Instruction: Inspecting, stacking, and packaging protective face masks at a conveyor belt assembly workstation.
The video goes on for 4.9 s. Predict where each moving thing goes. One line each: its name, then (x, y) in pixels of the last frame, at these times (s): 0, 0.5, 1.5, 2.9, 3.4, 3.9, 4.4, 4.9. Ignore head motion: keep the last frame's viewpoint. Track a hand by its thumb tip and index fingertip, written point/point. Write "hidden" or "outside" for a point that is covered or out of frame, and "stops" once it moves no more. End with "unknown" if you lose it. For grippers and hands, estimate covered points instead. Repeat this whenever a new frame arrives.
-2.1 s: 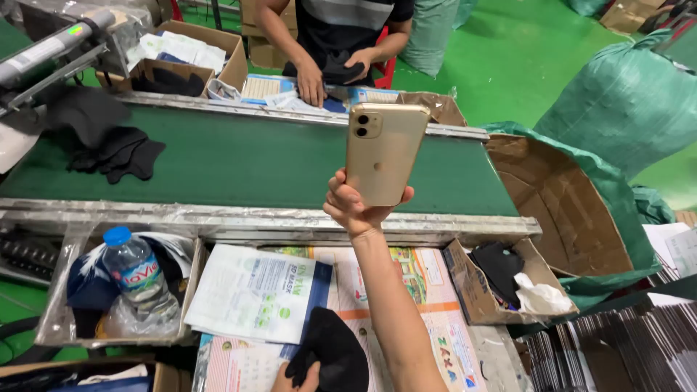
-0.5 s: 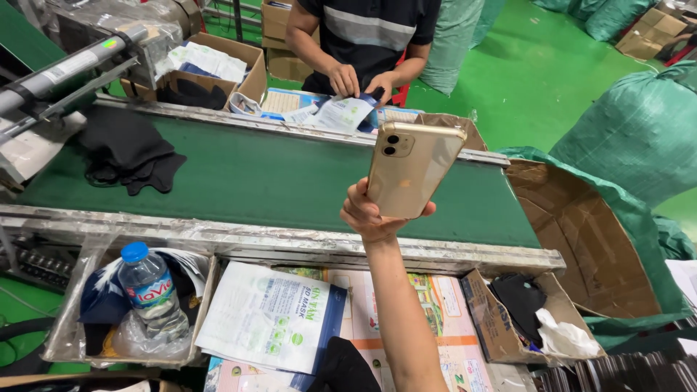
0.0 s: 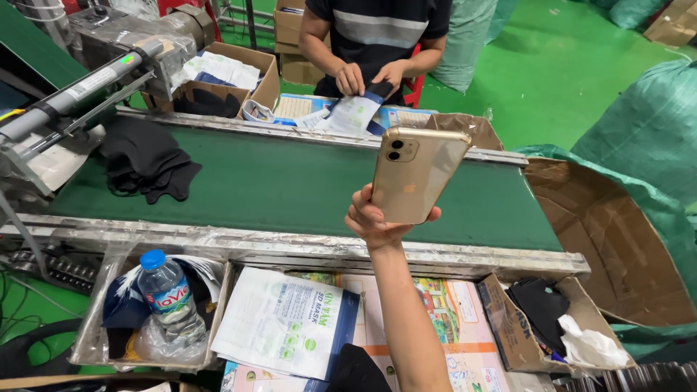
gold smartphone: (419, 176) (427, 180) (404, 272) hidden (403, 242) stops
stack of black masks: hidden (357, 381) (363, 363) (430, 306) (420, 354) outside (434, 327) (412, 312)
white and blue mask pouch: (289, 323) (289, 323) (289, 323) (289, 323) (289, 323) (289, 323) (308, 291) (355, 305)
right hand: (444, 214)/(368, 191) (450, 225)/(377, 199) (385, 273)/(421, 262) (437, 326)/(455, 304) (415, 371)/(419, 339) (426, 386)/(434, 364) (415, 346)/(430, 322) (397, 325)/(404, 311)

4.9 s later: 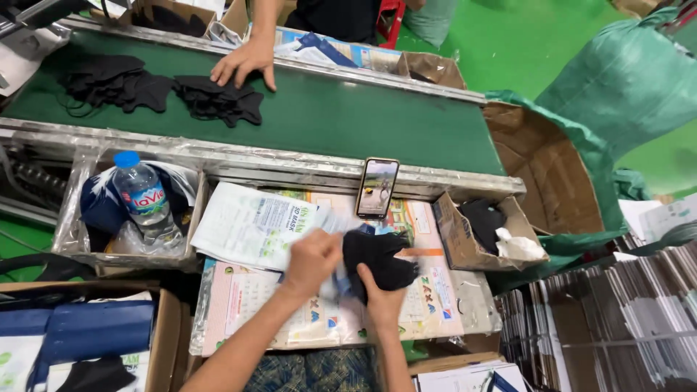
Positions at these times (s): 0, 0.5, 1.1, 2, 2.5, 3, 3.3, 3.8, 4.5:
stack of black masks: (378, 259) (386, 283) hidden hidden hidden hidden hidden hidden hidden
white and blue mask pouch: (325, 248) (355, 281) (375, 303) (346, 268) (468, 137) hidden hidden hidden hidden
stack of black masks: (114, 83) (114, 83) (114, 83) hidden hidden (272, 129) (343, 273) (395, 324) (444, 345)
left hand: (337, 249)/(340, 242) (370, 296)/(376, 263) (382, 308)/(384, 278) (349, 236)/(345, 218) unknown
right hand: (363, 270)/(370, 258) (384, 307)/(387, 295) (391, 313)/(384, 297) (406, 268)/(409, 268) (428, 235)/(435, 224) (387, 230)/(390, 232) (373, 295)/(380, 248) (425, 339)/(432, 315) (443, 330)/(448, 309)

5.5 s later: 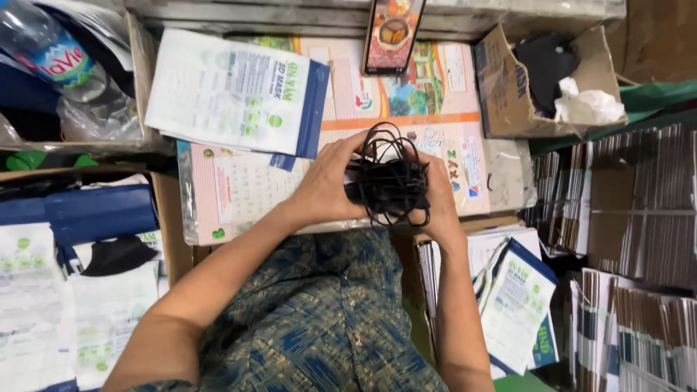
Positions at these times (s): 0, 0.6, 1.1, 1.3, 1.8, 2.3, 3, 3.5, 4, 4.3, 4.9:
stack of black masks: (389, 183) (392, 165) (402, 180) (401, 183) (449, 162) (406, 146) (452, 170) hidden hidden hidden hidden
white and blue mask pouch: (239, 94) (239, 94) (239, 94) (239, 94) (273, 86) (318, 132) (393, 192) (378, 174) (403, 182) (397, 153) outside
left hand: (377, 211)/(370, 130) (389, 212)/(365, 125) (374, 202)/(395, 126) (372, 200)/(396, 171) (334, 118)/(329, 109) (357, 144)/(359, 132) (405, 191)/(411, 96) (404, 200)/(410, 152) (414, 178)/(412, 169) (400, 141)/(402, 124) outside
right hand: (396, 192)/(410, 154) (401, 188)/(408, 157) (396, 189)/(403, 154) (398, 188)/(406, 163) (423, 177)/(445, 157) (384, 159)/(398, 142) (422, 193)/(427, 179) (415, 192)/(411, 179) (433, 180)/(440, 173) (444, 157)/(450, 149) (503, 99)/(527, 69)

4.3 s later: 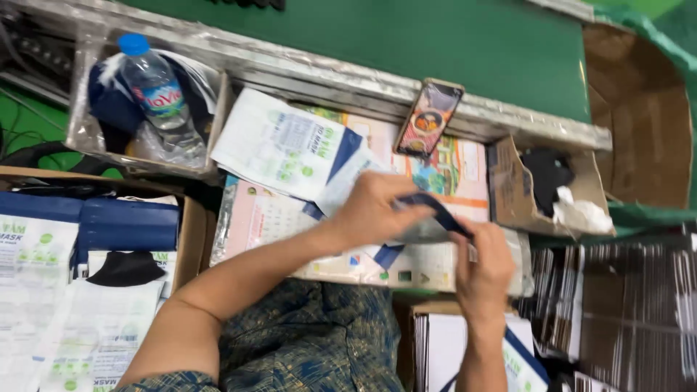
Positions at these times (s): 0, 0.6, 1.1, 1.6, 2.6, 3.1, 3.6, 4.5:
white and blue mask pouch: (419, 223) (579, 64) hidden hidden hidden hidden hidden hidden
stack of black masks: outside outside (429, 190) (522, 262) (422, 302) (483, 280) (436, 256) (463, 260)
white and blue mask pouch: (354, 191) (354, 191) (354, 191) (354, 191) (354, 191) (366, 194) (357, 242) (403, 203)
left hand: (428, 212)/(430, 199) outside (397, 204)/(394, 179) (425, 289)/(431, 234) (398, 293)/(429, 283) (401, 227)/(397, 223) (393, 224)/(407, 194) (403, 219)/(404, 214)
right hand: (459, 232)/(466, 226) (509, 196)/(528, 176) (424, 205)/(441, 160) (510, 261)/(535, 250) (406, 276)/(448, 229) (461, 284)/(488, 266) (410, 250)/(427, 239) (456, 260)/(467, 242)

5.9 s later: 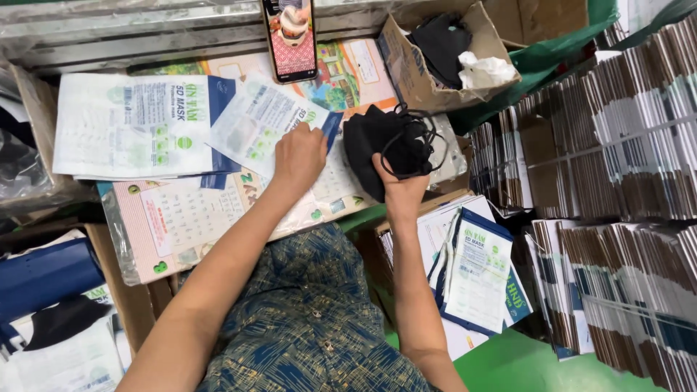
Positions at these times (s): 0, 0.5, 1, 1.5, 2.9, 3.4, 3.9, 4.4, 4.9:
stack of black masks: (388, 147) (383, 132) (383, 141) (369, 151) hidden hidden hidden hidden hidden
white and blue mask pouch: (272, 126) (305, 125) (326, 113) (313, 134) (360, 82) outside hidden hidden hidden
stack of black masks: hidden hidden hidden hidden outside outside outside (72, 29) (135, 126)
left hand: (326, 139)/(320, 139) (317, 115)/(315, 112) (327, 125)/(327, 117) (365, 152)/(363, 105) (216, 2)/outside outside outside (52, 69)/(67, 57) (110, 158)/(120, 142)
right hand: (378, 157)/(390, 146) (372, 143)/(386, 130) (371, 146)/(382, 134) (376, 170)/(390, 142) (435, 87)/(433, 95) (326, 85)/(330, 89) (305, 103)/(315, 105) (274, 58)/(288, 63) (320, 105)/(327, 106)

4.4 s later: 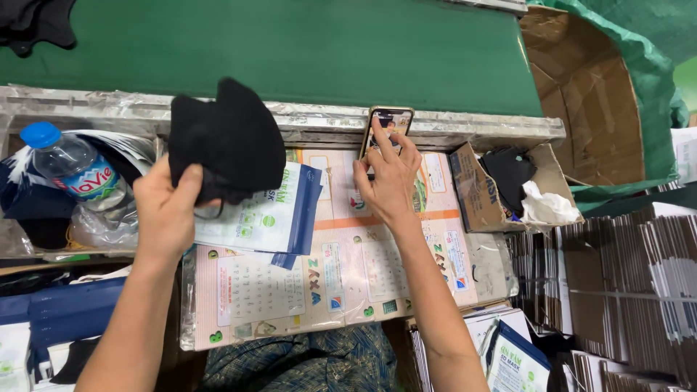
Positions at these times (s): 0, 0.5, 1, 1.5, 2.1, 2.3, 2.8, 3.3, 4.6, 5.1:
gold smartphone: (387, 136) (387, 136) (387, 136) (388, 134) (390, 134) (408, 136) (421, 142) stops
stack of black masks: (227, 142) (241, 212) (267, 228) (287, 232) (304, 240) (300, 241) (337, 235) (431, 227) (367, 268) (390, 235)
left hand: (197, 163)/(208, 153) (211, 233)/(220, 219) (238, 248)/(248, 231) (256, 249)/(266, 233) (274, 252)/(286, 240) (272, 249)/(283, 236) (320, 237)/(318, 219) (311, 235)/(309, 201) (347, 269)/(342, 260) (305, 193)/(295, 186)
right hand: (358, 165)/(367, 170) (385, 205)/(390, 206) (367, 203)/(374, 204) (358, 150)/(414, 127) (365, 141)/(414, 125) (384, 142)/(434, 124) (379, 213)/(367, 178) (450, 224)/(446, 200) (359, 258)/(369, 208) (377, 243)/(386, 222)

